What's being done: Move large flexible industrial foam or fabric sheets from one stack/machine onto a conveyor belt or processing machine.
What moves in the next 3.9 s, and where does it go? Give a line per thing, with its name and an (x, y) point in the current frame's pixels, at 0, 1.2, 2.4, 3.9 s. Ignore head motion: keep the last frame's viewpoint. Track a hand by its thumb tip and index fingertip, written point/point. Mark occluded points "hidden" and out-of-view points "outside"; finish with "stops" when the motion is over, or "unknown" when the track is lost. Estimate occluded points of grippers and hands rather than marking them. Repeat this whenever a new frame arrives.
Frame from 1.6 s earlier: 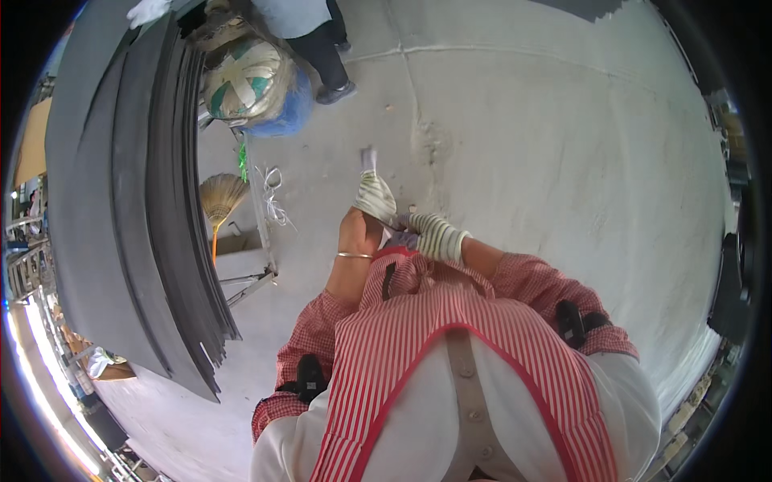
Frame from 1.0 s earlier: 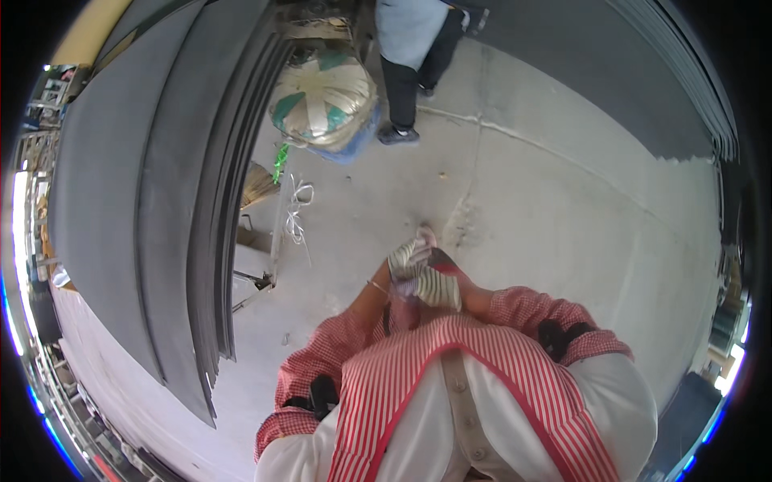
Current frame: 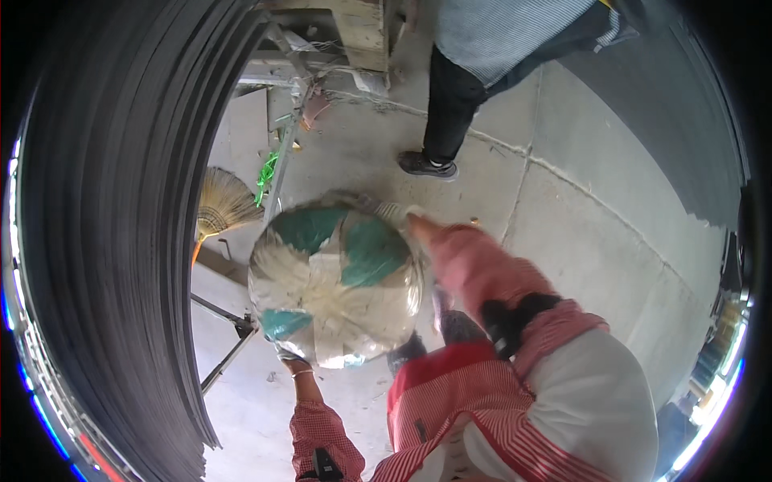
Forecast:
round stool with taped green and white cushion: (338, 283) (611, 112) (623, 74) (623, 74)
left hand: (279, 344)/(286, 334) (544, 56)/(537, 58) unknown
right hand: (372, 205)/(379, 206) (647, 136)/(630, 137) unknown

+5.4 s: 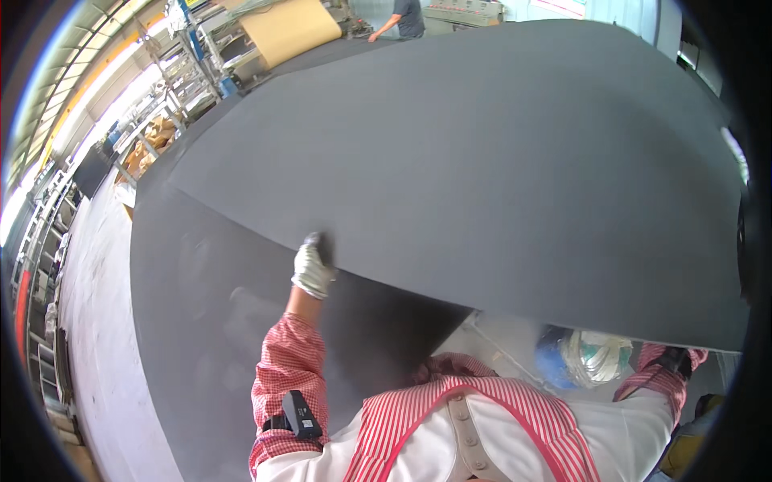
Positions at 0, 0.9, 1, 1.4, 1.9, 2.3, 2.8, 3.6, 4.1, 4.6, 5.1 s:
large dark gray foam sheet: (482, 181) (601, 170) (601, 164) (592, 133) (577, 124) (560, 116) (381, 44) stops
large dark gray foam sheet with smudges: (205, 313) (205, 313) (205, 313) (205, 313) (205, 313) (205, 313) (205, 313) (287, 249) (283, 233) (367, 195) (420, 170)
left hand: (317, 234)/(324, 234) (596, 236)/(603, 241) (602, 229)/(609, 233) (593, 187)/(598, 189) (542, 190)/(537, 191) (524, 162)/(502, 173) (453, 304)/(408, 307) (492, 328)/(471, 318) (439, 263)/(432, 271) (453, 183)/(436, 173) (328, 305)/(306, 337)

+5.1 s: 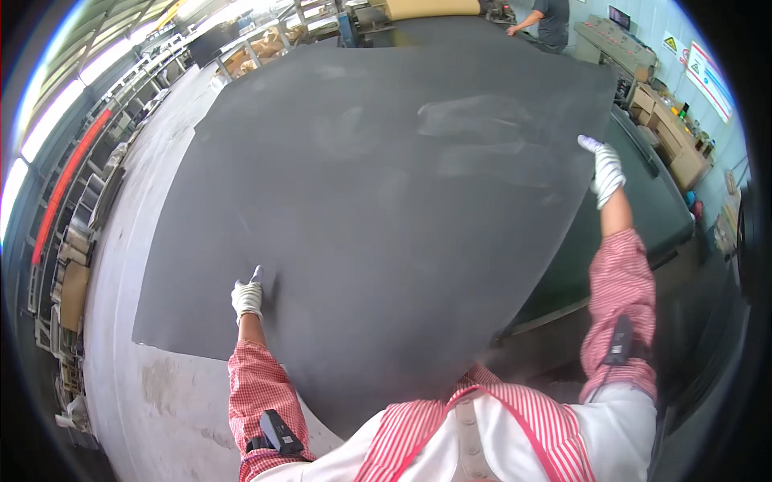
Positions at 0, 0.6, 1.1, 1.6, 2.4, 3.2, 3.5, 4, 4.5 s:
large dark gray foam sheet with smudges: (404, 193) (607, 212) (616, 217) (586, 169) (513, 58) stops
large dark gray foam sheet: (175, 283) (175, 283) (175, 283) (175, 283) (236, 230) (362, 185) (380, 190) (565, 194) (709, 269)
left hand: (259, 269)/(237, 281) (504, 242)/(507, 250) (566, 322)/(568, 326) (533, 223)/(531, 222) (312, 340)/(296, 326) (247, 237)/(251, 229) (250, 258)/(259, 267) (431, 219)/(440, 224) (599, 315)/(603, 320)

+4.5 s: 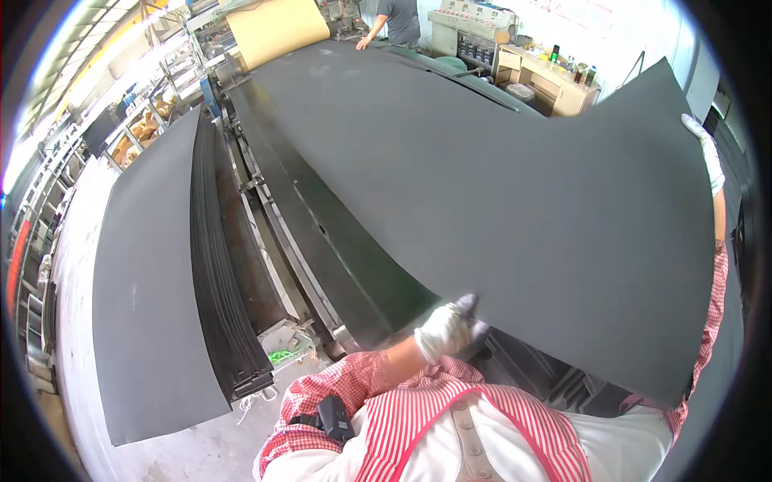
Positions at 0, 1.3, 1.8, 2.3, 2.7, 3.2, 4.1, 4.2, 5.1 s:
large dark gray foam sheet: (519, 211) (162, 174) (162, 174) (162, 174) (162, 174) (162, 174) (162, 174) (162, 174) hidden
large dark gray foam sheet: (145, 283) (145, 283) (128, 309) (218, 267) (230, 255) (366, 179) (498, 205) (505, 203) (292, 68)
left hand: (473, 294)/(482, 296) (235, 394)/(202, 387) (219, 366)/(211, 364) (170, 360)/(163, 357) (177, 337)/(187, 339) (303, 243)/(312, 248) (522, 298)/(528, 332) (514, 293)/(520, 308) (234, 368)/(200, 362)
right hand: (680, 115)/(667, 118) (437, 249)/(413, 205) (240, 435)/(221, 408) (330, 257)/(327, 260) (338, 190)/(351, 198) (519, 79)/(511, 85) (668, 119)/(655, 124) (668, 122)/(654, 127) (511, 186)/(489, 156)

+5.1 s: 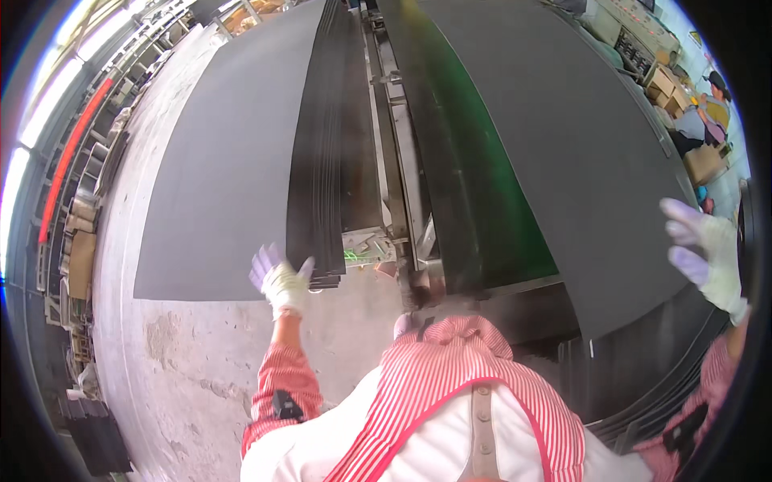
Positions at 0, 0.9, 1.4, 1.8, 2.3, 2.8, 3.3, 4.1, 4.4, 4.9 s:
large dark gray foam sheet: (229, 163) (254, 138) (331, 139) (373, 140) (568, 171) (658, 270) (666, 270) (640, 150) stops
large dark gray foam sheet: hidden hidden hidden hidden (234, 154) (234, 154) (234, 154) (234, 154) (234, 154) (234, 129)
left hand: (306, 262)/(272, 244) (356, 209)/(364, 191) (221, 234)/(209, 230) (241, 230)/(245, 227) (414, 190)/(425, 191) (559, 333)/(565, 338) (559, 343)/(561, 346) (460, 215)/(443, 181) (295, 276)/(270, 256) (268, 227)/(268, 215)
right hand: (680, 252)/(675, 203) (300, 260)/(300, 247) (426, 181)/(435, 175) (534, 125)/(538, 101) (724, 242)/(712, 215) unknown

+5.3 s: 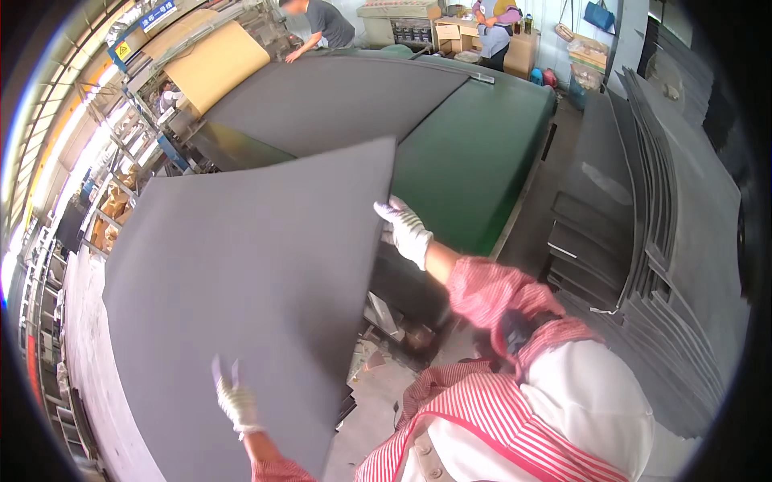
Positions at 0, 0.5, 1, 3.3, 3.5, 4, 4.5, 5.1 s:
large dark gray foam sheet: (247, 289) (288, 266) (450, 161) (358, 156) stops
large dark gray foam sheet: hidden hidden (186, 366) (190, 382) (181, 364) (226, 333) (278, 279) (480, 147)
left hand: (236, 378)/(226, 363) (258, 451)/(273, 446) (357, 303)/(361, 295) (301, 434)/(296, 430) (264, 416)/(262, 429) (282, 379)/(266, 361) (287, 421)/(296, 417) (471, 249)/(485, 244)
right hand: (367, 224)/(362, 223) (390, 151)/(387, 157) (554, 94)/(543, 97) (357, 400)/(346, 407) (365, 419)/(360, 421) (364, 255)/(347, 262) (410, 144)/(412, 145) (574, 59)/(564, 60)

